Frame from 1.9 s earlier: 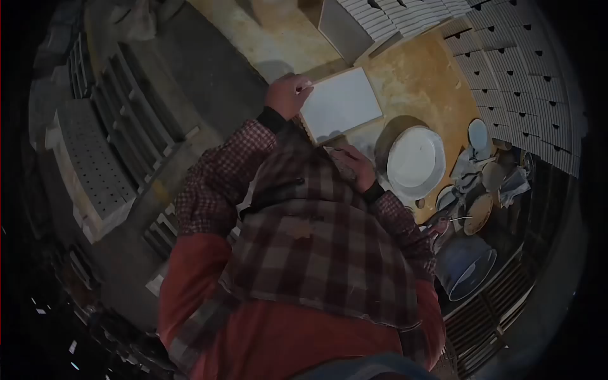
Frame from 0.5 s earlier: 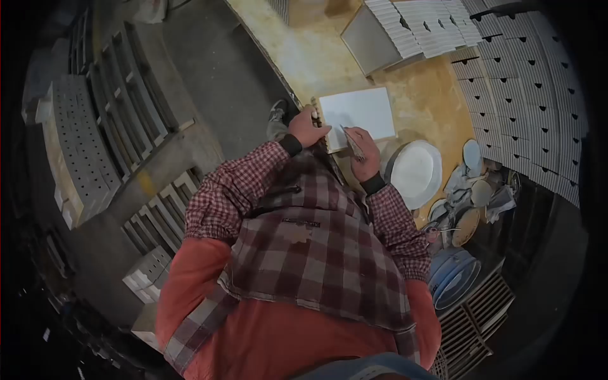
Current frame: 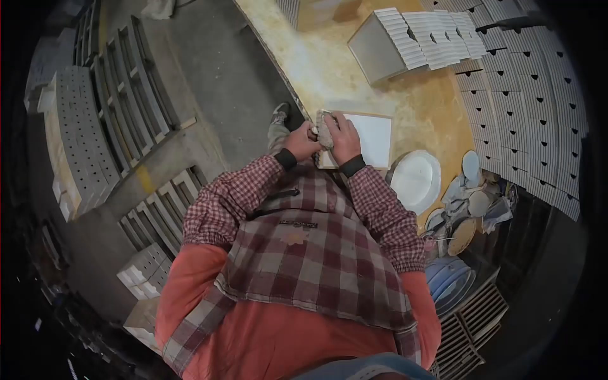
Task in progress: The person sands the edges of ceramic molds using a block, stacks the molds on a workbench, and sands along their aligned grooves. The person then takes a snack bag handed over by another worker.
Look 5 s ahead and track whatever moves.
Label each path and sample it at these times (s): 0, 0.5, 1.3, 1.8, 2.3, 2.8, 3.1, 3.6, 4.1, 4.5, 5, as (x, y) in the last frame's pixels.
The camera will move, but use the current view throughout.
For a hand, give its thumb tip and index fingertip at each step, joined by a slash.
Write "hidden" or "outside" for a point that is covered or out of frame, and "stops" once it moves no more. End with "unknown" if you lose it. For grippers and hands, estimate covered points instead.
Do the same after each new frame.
white drawer-shaped mold with grooved front: (359, 141) (358, 141) (328, 121) (324, 121) (321, 121) (321, 121) (321, 121) (355, 78) (376, 49) (364, 45) (364, 45)
white drawer-shaped mold with grooved front: hidden hidden outside outside outside outside outside outside outside outside (402, 118)
flat gray sanding block: (324, 129) (324, 130) (390, 147) (380, 138) (385, 129) (385, 130) (383, 126) (404, 156) (389, 156) (397, 162) (426, 180)
left hand: (324, 145)/(315, 133) (324, 143)/(315, 129) (311, 97)/(294, 99) (310, 97)/(292, 98) (306, 96)/(290, 97) (305, 96)/(289, 97) (307, 94)/(291, 96) (359, 86)/(367, 60) (357, 58)/(387, 46) outside (352, 137)/(365, 131)
right hand: (331, 134)/(327, 116) (330, 133)/(323, 117) (390, 155)/(390, 135) (381, 141)/(382, 124) (387, 131)/(384, 119) (386, 133)/(379, 123) (386, 129)/(379, 120) (402, 158)/(399, 150) (395, 160)/(392, 151) (395, 163)/(394, 154) (423, 180)/(415, 186)

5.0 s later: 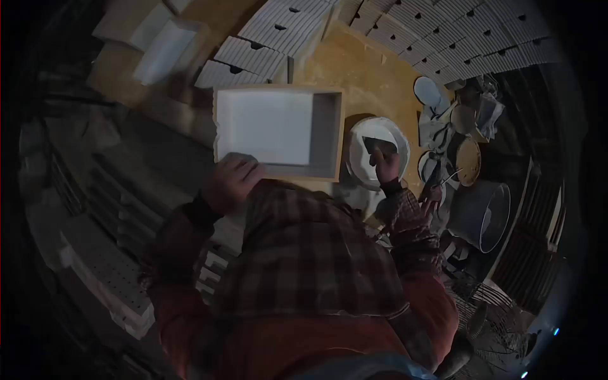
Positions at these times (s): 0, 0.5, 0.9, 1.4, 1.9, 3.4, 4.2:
white drawer-shaped mold with grooved front: (277, 133) (288, 157) (284, 154) (283, 154) (284, 155) (275, 157) (260, 158)
flat gray sanding block: (378, 146) (368, 149) (367, 152) (334, 185) (338, 188) (264, 196) (273, 171)
left hand: (253, 178)/(257, 167) (280, 187)/(284, 179) (275, 184)/(279, 177) (281, 182)/(280, 177) (282, 183)/(280, 178) (254, 187)/(250, 183) (239, 176)/(236, 170)
right hand: (374, 149)/(371, 159) (361, 147)/(368, 159) (362, 153)/(364, 166) (338, 190)/(329, 178) (341, 190)/(331, 180) (270, 193)/(255, 189) (271, 170)/(265, 167)

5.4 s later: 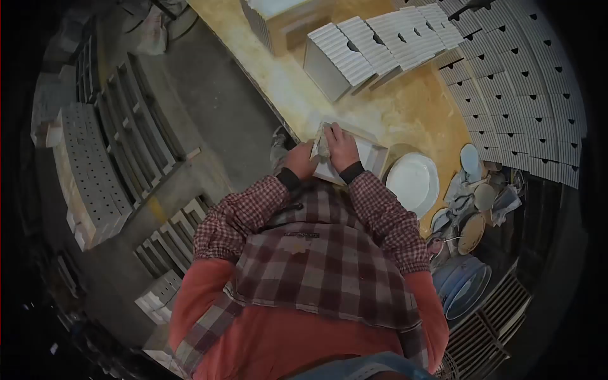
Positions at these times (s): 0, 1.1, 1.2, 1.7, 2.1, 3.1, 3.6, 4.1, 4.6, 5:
white drawer-shaped mold with grooved front: (353, 157) (325, 146) (320, 140) (321, 139) (320, 138) (320, 139) (317, 138) (325, 155) (324, 154) (329, 159)
flat gray sanding block: (323, 142) (368, 145) (381, 150) (366, 179) (364, 181) (364, 181) (375, 175) (335, 132) (324, 130) (317, 124)
left hand: (317, 157)/(314, 141) (296, 126)/(300, 121) (293, 114)/(296, 111) (297, 109)/(301, 103) (296, 110)/(300, 101) (288, 123)/(298, 113) (293, 162)/(299, 157) (326, 185)/(324, 183) stops
right hand: (332, 143)/(328, 128) (366, 146)/(361, 133) (376, 152)/(373, 141) (367, 182)/(364, 167) (369, 181)/(364, 168) (367, 182)/(362, 169) (375, 177)/(373, 163) (340, 137)/(334, 122) (332, 132)/(332, 116) (322, 129)/(321, 117)

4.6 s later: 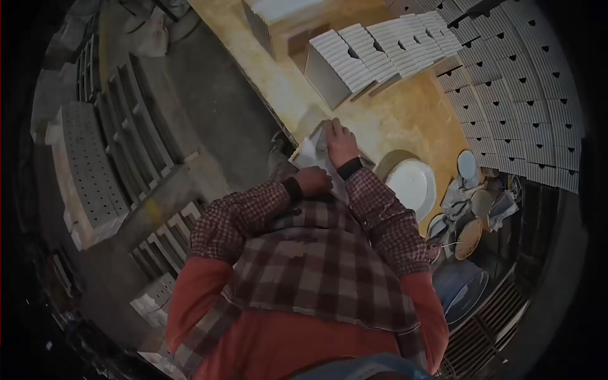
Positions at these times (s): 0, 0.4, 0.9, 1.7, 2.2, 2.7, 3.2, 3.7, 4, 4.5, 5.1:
white drawer-shaped mold with grooved front: (323, 160) (328, 164) (341, 166) (331, 154) (332, 154) (331, 153) (337, 150) (337, 149) (339, 148) stops
flat gray sanding block: (324, 136) (317, 129) (436, 147) (373, 196) (372, 199) (374, 199) (331, 195) (316, 197) (313, 195) (313, 193) (317, 189)
left hand: (325, 190)/(322, 189) (324, 189)/(325, 187) (356, 161)/(348, 151) (283, 134)/(282, 126) (291, 155)/(292, 151) (295, 154)/(295, 150) (299, 152)/(296, 146) (301, 151)/(298, 145) (302, 150)/(298, 144) (303, 150)/(298, 143) (307, 147)/(301, 137)
right hand: (332, 138)/(331, 122) (322, 135)/(321, 122) (425, 146)/(421, 140) (372, 202)/(372, 185) (374, 203)/(370, 188) (373, 198)/(372, 184) (331, 197)/(323, 182) (320, 194)/(308, 181) (319, 192)/(308, 180) (318, 192)/(309, 179) (320, 187)/(309, 175)

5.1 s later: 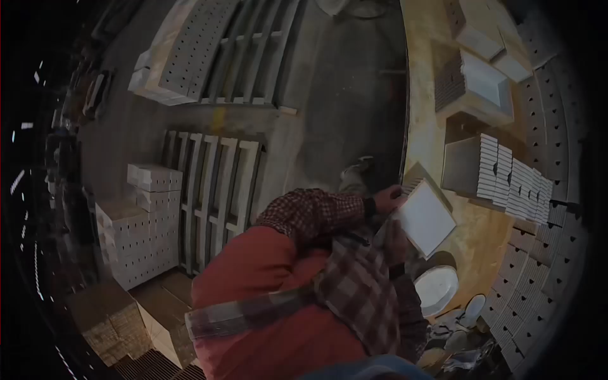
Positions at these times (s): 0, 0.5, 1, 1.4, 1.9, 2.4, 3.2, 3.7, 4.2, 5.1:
white drawer-shaped mold with grooved front: (424, 217) (424, 217) (422, 225) (416, 229) (415, 229) (415, 231) (413, 230) (409, 201) stops
flat gray sanding block: (387, 234) (390, 238) (422, 229) (421, 226) (401, 209) (402, 210) (399, 211) (437, 254) (433, 237) (436, 237)
left hand: (405, 197)/(404, 185) (405, 200)/(403, 187) (403, 220)/(396, 197) (398, 226)/(386, 200) (389, 222)/(385, 202) (389, 225)/(387, 209) (388, 223)/(385, 207) (401, 180)/(395, 179) stops
right hand: (389, 234)/(392, 219) (388, 238)/(392, 223) (418, 228)/(424, 218) (418, 227)/(425, 217) (398, 215)/(409, 198) (400, 217)/(412, 200) (399, 216)/(405, 201) (434, 257)/(443, 243) (433, 241)/(442, 228) (437, 238)/(442, 226)

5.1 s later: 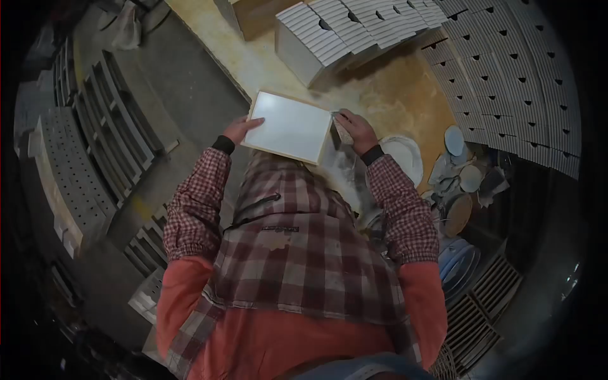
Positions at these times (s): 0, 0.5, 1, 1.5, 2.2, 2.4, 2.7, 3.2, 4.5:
white drawer-shaped mold with grooved front: (288, 126) (287, 126) (300, 118) (300, 118) (290, 122) (263, 120) (267, 88) (278, 70) (273, 69)
flat gray sanding block: (342, 129) (343, 128) (305, 167) (276, 168) (323, 160) (340, 174) (349, 166) (345, 169) (351, 151)
left hand: (262, 120)/(261, 121) (261, 119)/(261, 120) (271, 121)/(270, 133) (275, 119)/(272, 134) (272, 128)/(260, 131) (254, 125)/(235, 106) (253, 91)/(259, 65) (262, 60)/(279, 45) (249, 38)/(264, 29)
right hand: (344, 129)/(337, 116) (344, 131)/(337, 115) (308, 171)/(295, 157) (282, 169)/(267, 155) (317, 163)/(312, 156) (335, 172)/(332, 168) (344, 166)/(339, 163) (339, 170)/(336, 165) (352, 155)/(348, 151)

